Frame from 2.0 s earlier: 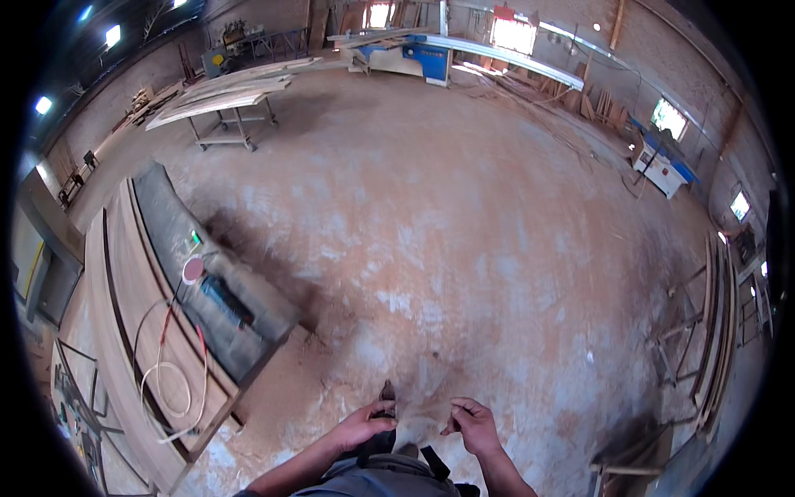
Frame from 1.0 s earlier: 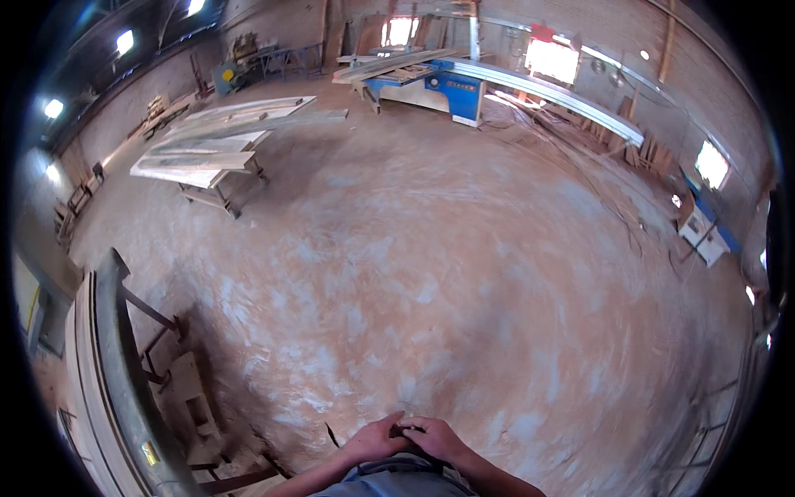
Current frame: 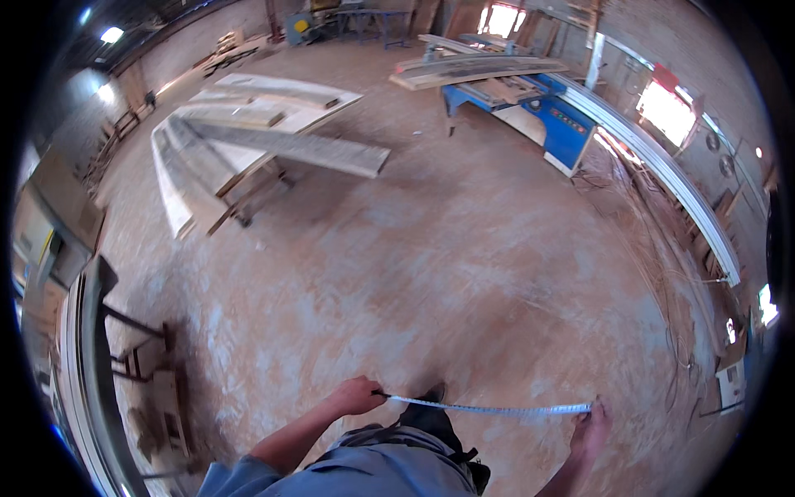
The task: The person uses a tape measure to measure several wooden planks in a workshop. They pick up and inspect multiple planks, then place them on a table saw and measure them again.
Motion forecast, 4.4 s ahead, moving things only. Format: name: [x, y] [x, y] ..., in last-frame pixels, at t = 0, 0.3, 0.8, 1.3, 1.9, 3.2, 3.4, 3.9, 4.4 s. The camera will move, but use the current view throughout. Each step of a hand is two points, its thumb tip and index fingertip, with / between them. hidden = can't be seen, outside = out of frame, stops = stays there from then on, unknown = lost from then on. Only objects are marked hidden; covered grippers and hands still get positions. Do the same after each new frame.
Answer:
black and orange tape measure: [376, 394] [418, 313] [446, 194] [468, 137] [487, 120] [431, 97] [443, 122] [457, 141] [404, 137]
left hand: [384, 398]/[378, 397] [418, 327]/[414, 330] [447, 182]/[451, 191] [464, 126]/[469, 133] [481, 113]/[487, 116] [420, 91]/[424, 93] [432, 116]/[436, 117] [449, 133]/[453, 135] [390, 132]/[398, 131]
right hand: [597, 402]/[599, 394] [605, 261]/[604, 259] [559, 267]/[556, 272] [553, 256]/[552, 259] [565, 205]/[565, 207] [538, 176]/[536, 180] [534, 175]/[532, 177] [516, 163]/[516, 166] [458, 126]/[463, 129]

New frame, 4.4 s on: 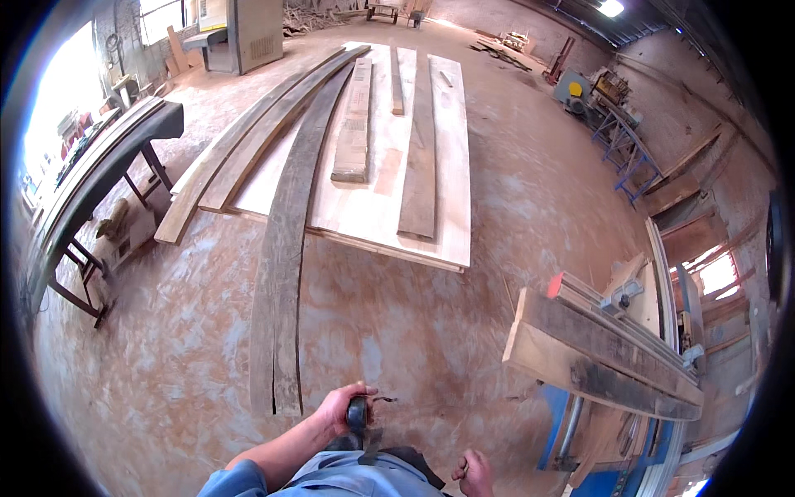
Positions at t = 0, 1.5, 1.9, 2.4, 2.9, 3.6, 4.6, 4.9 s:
black and orange tape measure: [358, 413] [392, 129] [394, 128] [385, 133] [395, 148] [391, 164] hidden hidden
narrow wooden strip: [396, 81] [394, 86] [393, 88] [393, 89] [397, 99] [377, 99] [341, 217] [339, 232]
small pale marking pencil: hidden hidden hidden hidden hidden [482, 347] [391, 345] hidden
left hand: [362, 384]/[374, 393] [402, 115]/[388, 117] [404, 117]/[391, 117] [392, 119]/[389, 129] [399, 132]/[407, 141] [379, 111]/[432, 113] [312, 436]/[305, 433] outside
right hand: [468, 451]/[464, 460] [475, 289]/[467, 299] [472, 286]/[462, 295] [466, 279]/[455, 291] [473, 266]/[469, 280] [483, 322]/[477, 327] [383, 325]/[383, 338] [350, 269]/[346, 277]

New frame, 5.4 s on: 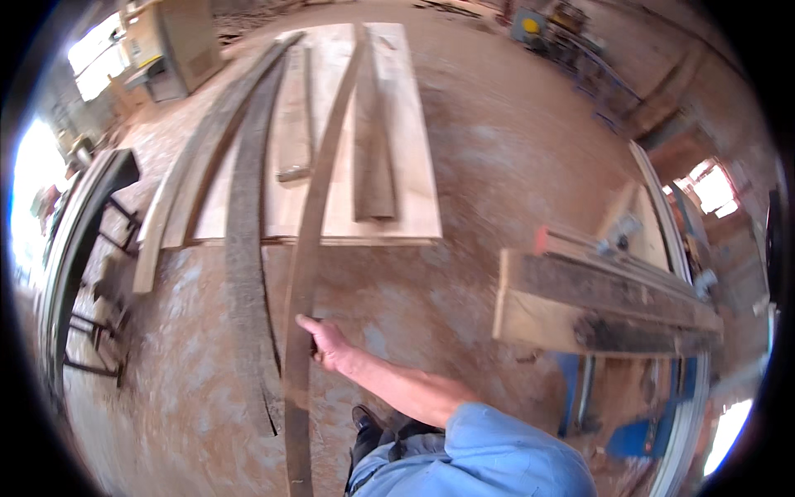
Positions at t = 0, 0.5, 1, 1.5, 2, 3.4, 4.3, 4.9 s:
black and orange tape measure: hidden hidden hidden hidden [471, 392] [444, 377] [448, 424] hidden
narrow wooden strip: [302, 280] [477, 319] [638, 398] [641, 382] [608, 367] [641, 365] [608, 369] [608, 369]
small pale marking pencil: hidden hidden [583, 420] [619, 397] [636, 385] hidden [647, 395] [486, 489]
left hand: outside [345, 472]/[337, 466] [360, 428]/[349, 425] [390, 377]/[380, 373] [481, 358]/[478, 354] [463, 342]/[450, 329] [451, 390]/[442, 381] outside
right hand: [299, 317]/[296, 325] [458, 337]/[445, 337] [607, 399]/[595, 399] [638, 380]/[630, 381] [648, 368]/[642, 367] [638, 369]/[637, 366] [656, 375]/[652, 376] [478, 472]/[479, 476]

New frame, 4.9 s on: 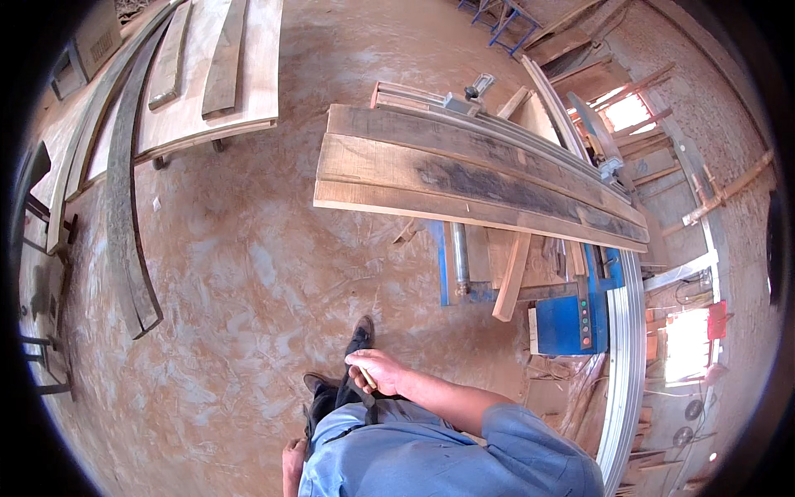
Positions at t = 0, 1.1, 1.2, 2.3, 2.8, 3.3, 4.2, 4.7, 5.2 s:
small pale marking pencil: [368, 378] [387, 331] [387, 330] [219, 432] outside hidden hidden hidden hidden
left hand: [303, 439]/[305, 440] [331, 440]/[329, 436] [334, 441]/[332, 436] outside outside outside outside unknown
right hand: [351, 355]/[354, 362] [370, 317]/[374, 320] [369, 317]/[373, 320] [206, 434]/[206, 434] outside unknown

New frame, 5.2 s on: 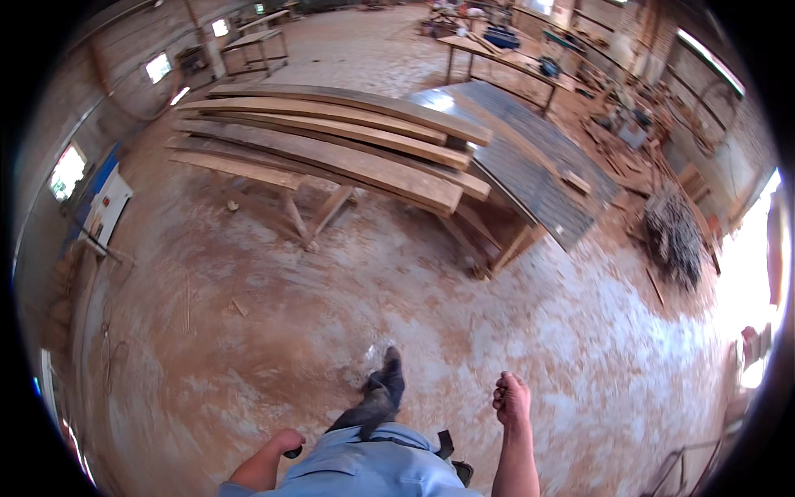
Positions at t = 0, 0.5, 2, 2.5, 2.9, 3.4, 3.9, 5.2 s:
black and orange tape measure: [293, 451] [360, 329] [463, 399] [446, 370] [463, 183] [466, 85] [468, 96] [451, 222]
wide weathered wooden plank: [363, 102] [363, 102] [384, 102] [396, 89] [416, 61] [440, 41] [442, 44] [360, 126]
left hand: [300, 443]/[301, 442] [367, 310]/[366, 317] [455, 389]/[455, 393] [437, 356]/[435, 360] [455, 165]/[452, 167] [442, 58]/[452, 68] [446, 72]/[447, 74] [443, 201]/[447, 207]
right hand: [506, 374]/[504, 378] [525, 226]/[522, 232] [482, 142]/[477, 148] [482, 131]/[482, 125] [484, 101]/[478, 82] [475, 70]/[470, 49] [473, 68]/[472, 56] [456, 179]/[454, 192]

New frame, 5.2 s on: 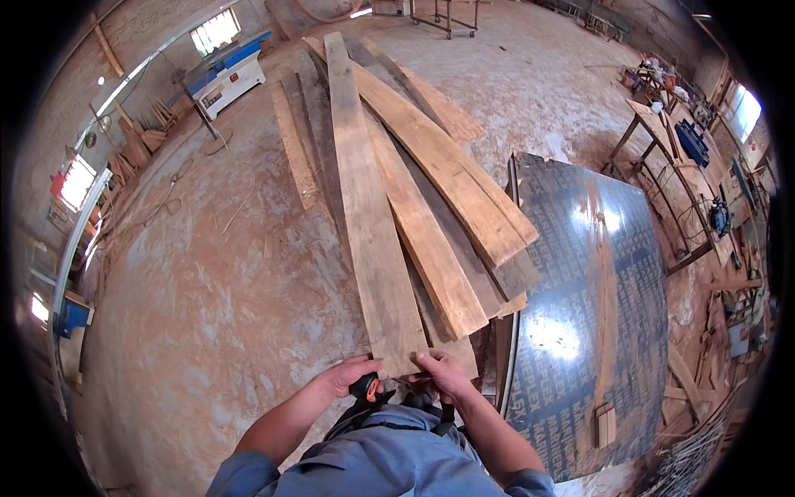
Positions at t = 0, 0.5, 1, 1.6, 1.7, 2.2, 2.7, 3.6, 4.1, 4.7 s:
black and orange tape measure: [365, 388] [368, 392] [356, 394] [338, 396] [335, 397] hidden hidden [331, 395] [348, 396] [343, 395]
wide weathered wooden plank: [365, 199] [364, 199] [348, 199] [330, 205] [327, 205] [313, 205] [316, 206] [343, 208] [345, 201] [352, 210]
left hand: [381, 362]/[391, 364] [385, 364]/[389, 367] [368, 368]/[379, 367] [346, 366]/[365, 361] [343, 364]/[363, 359] [348, 355]/[369, 348] [351, 353]/[371, 349] [348, 373]/[356, 373] [361, 374]/[365, 373] [357, 373]/[358, 377]
right hand: [418, 353]/[413, 358] [408, 362]/[410, 363] [372, 387]/[405, 370] [334, 387]/[373, 366] [329, 387]/[367, 365] [308, 385]/[331, 334] [315, 384]/[340, 325] [371, 375]/[389, 368] [387, 370]/[395, 371] [421, 362]/[423, 361]

